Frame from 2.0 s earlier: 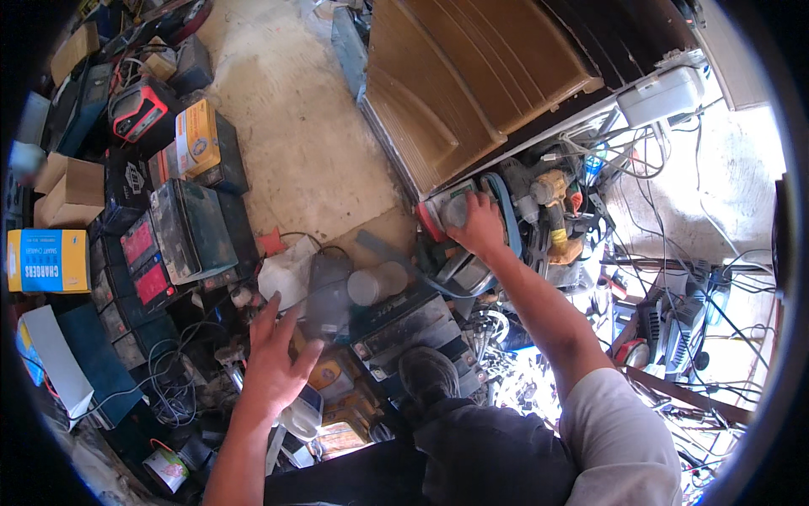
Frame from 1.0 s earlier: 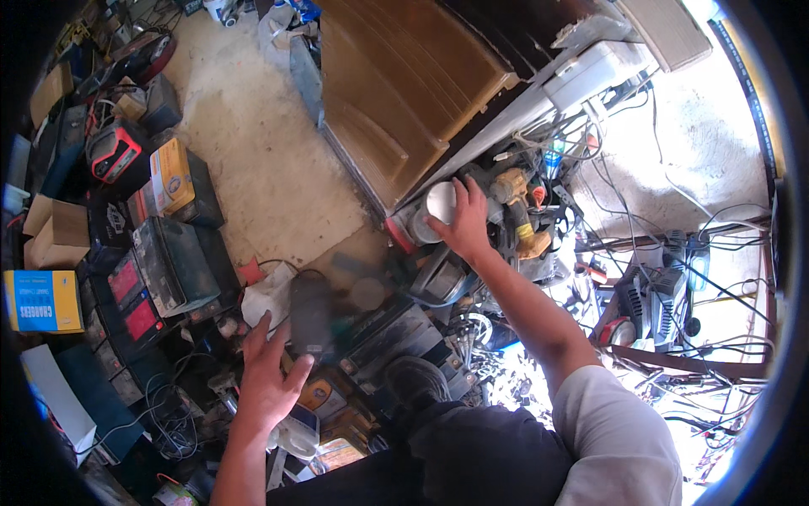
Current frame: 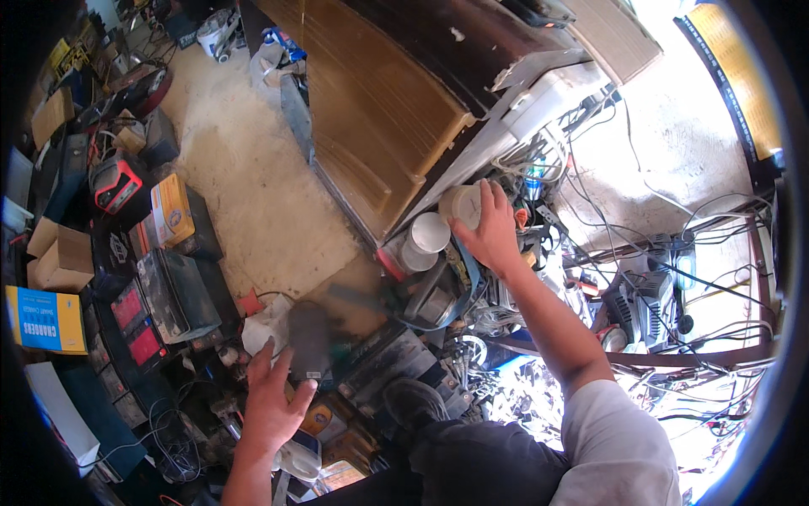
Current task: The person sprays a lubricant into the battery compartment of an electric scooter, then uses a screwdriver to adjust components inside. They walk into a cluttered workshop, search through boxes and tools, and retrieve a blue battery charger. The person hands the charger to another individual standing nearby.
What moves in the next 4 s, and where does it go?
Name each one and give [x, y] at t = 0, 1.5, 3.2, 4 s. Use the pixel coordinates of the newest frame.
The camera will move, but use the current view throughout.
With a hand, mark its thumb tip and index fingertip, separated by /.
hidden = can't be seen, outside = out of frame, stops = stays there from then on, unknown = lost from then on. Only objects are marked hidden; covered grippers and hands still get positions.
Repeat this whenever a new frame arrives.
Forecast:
right hand: [455, 228]/[481, 186] outside unknown

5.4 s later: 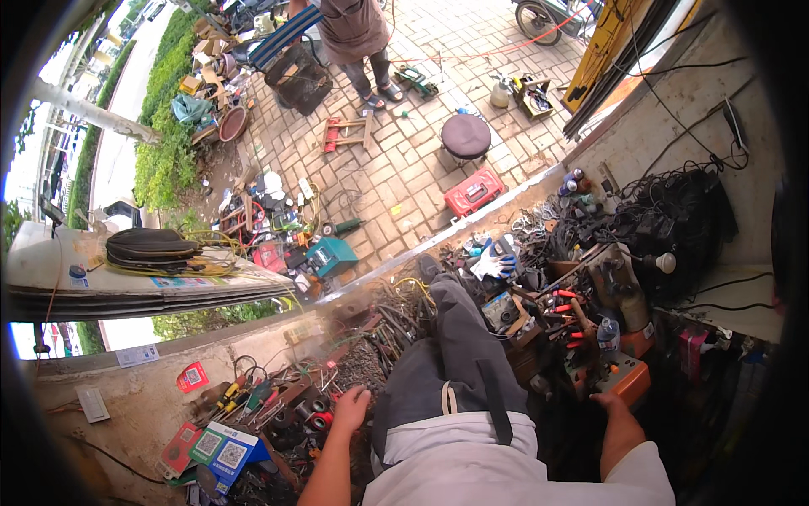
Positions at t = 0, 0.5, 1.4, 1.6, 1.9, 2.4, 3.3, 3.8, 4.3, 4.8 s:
blue power inverter (battery charger): [284, 38] [284, 38] [284, 38] [284, 38] [284, 38] [284, 38] [272, 63] [286, 77] [292, 58] [304, 75]
orange cable with copper clamp: hidden [392, 5] [392, 5] [392, 5] [392, 5] [385, 36] [312, 181] [304, 193] [320, 89] [312, 100]
left hand: [368, 393]/[365, 388] [351, 297]/[352, 298] [318, 236]/[316, 241] [322, 237]/[324, 244] [312, 228]/[316, 234] [322, 209]/[324, 216] [296, 164]/[296, 163] [288, 181]/[289, 181] [296, 77]/[301, 70] [306, 86]/[312, 86]
right hand: [590, 397]/[599, 392] [525, 356]/[526, 356] [430, 185]/[437, 183] [396, 159]/[403, 153] [363, 91]/[368, 90] [362, 22]/[365, 26] [295, 56]/[308, 65] [322, 66]/[319, 74] [348, 65]/[349, 70] [350, 82]/[347, 91]

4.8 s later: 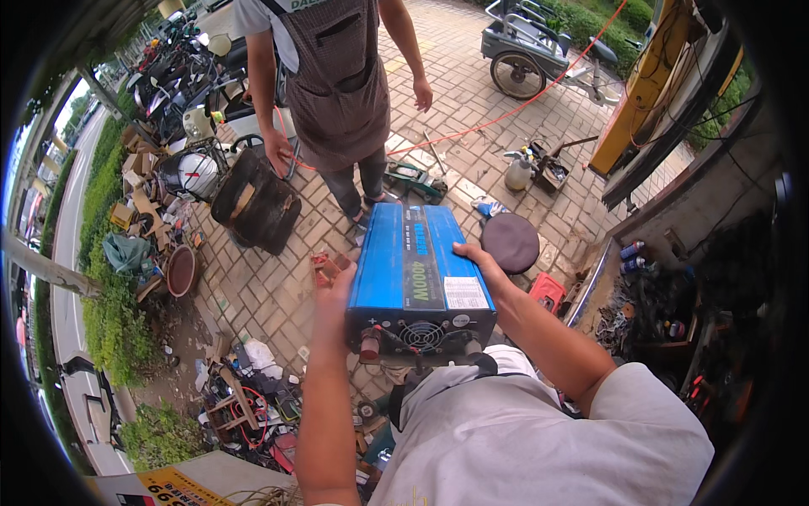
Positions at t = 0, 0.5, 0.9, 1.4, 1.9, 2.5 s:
blue power inverter (battery charger): [418, 281] [356, 371] [331, 397] [344, 389] stops
orange cable with copper clamp: [324, 266] [296, 357] [286, 375] [294, 366] [300, 366] [301, 366]
left hand: [348, 265]/[356, 258] [310, 342]/[323, 337] [307, 358]/[319, 352] [317, 346]/[328, 341] [323, 346]/[335, 340] [324, 348]/[337, 346]
right hand: [455, 243]/[435, 256] [403, 301]/[389, 318] [394, 312]/[384, 330] [407, 305]/[397, 324] [414, 307]/[402, 324] [414, 312]/[402, 328]

